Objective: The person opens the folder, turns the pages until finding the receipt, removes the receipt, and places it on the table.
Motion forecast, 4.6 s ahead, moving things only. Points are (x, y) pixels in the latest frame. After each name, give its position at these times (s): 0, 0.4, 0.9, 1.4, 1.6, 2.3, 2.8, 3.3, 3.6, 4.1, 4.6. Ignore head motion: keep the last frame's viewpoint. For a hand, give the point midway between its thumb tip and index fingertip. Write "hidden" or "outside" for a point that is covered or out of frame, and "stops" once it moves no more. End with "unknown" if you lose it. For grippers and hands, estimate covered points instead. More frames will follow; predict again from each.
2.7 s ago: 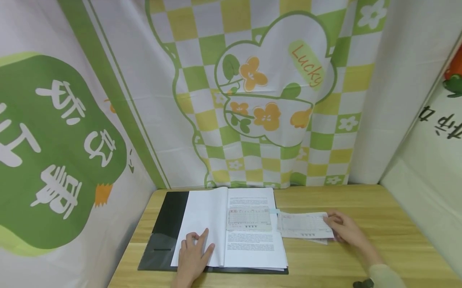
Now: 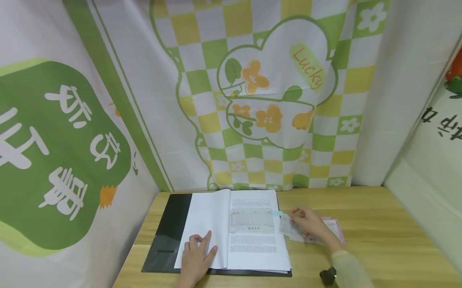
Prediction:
white receipt: (253, 221) (253, 221) (253, 221) (253, 220) (252, 221) (252, 221) (250, 221) (252, 221) (260, 219) (269, 219) (277, 219)
right hand: (292, 213) (283, 211) (278, 211) (274, 212) (273, 212) (270, 213) (266, 214) (269, 211) (278, 207) (287, 209) (294, 210)

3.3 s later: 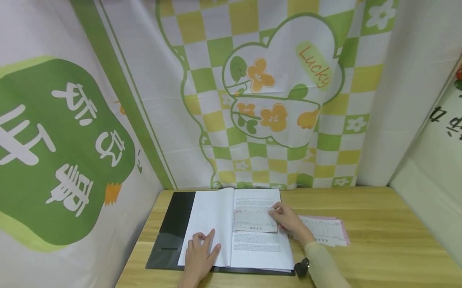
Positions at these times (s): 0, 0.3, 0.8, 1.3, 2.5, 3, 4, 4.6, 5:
white receipt: (256, 220) (263, 218) (273, 219) (281, 218) (307, 223) (314, 227) (316, 229) stops
right hand: (273, 210) (281, 207) (291, 208) (298, 210) (324, 214) (332, 217) (336, 218) (329, 213) (311, 211)

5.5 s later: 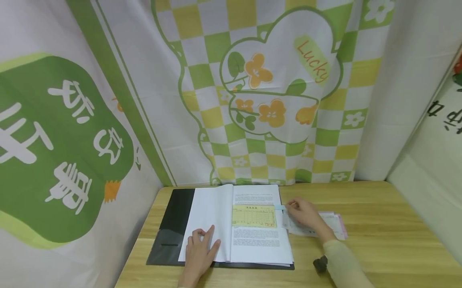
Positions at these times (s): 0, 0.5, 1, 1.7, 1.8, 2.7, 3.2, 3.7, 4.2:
yellow receipt with pink backing: (255, 216) (255, 216) (255, 216) (254, 216) (254, 218) (254, 217) (253, 217) (257, 215) (274, 212)
right hand: (289, 205) (281, 205) (277, 208) (274, 209) (274, 210) (274, 210) (272, 208) (276, 204) (293, 201)

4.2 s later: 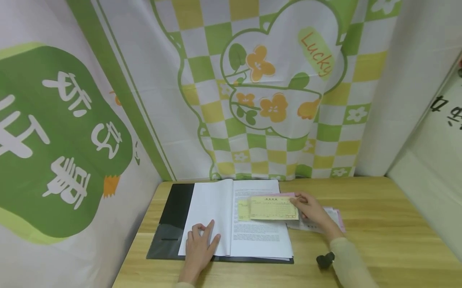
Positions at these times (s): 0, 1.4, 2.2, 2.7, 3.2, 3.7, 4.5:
yellow receipt with pink backing: (274, 208) (325, 220) stops
yellow receipt with red stamp: (245, 210) (245, 210) (245, 210) (263, 208) (261, 208) (260, 209) (272, 206)
right hand: (293, 196) (329, 201) (278, 205) (276, 203) (275, 201) (274, 201) (288, 196)

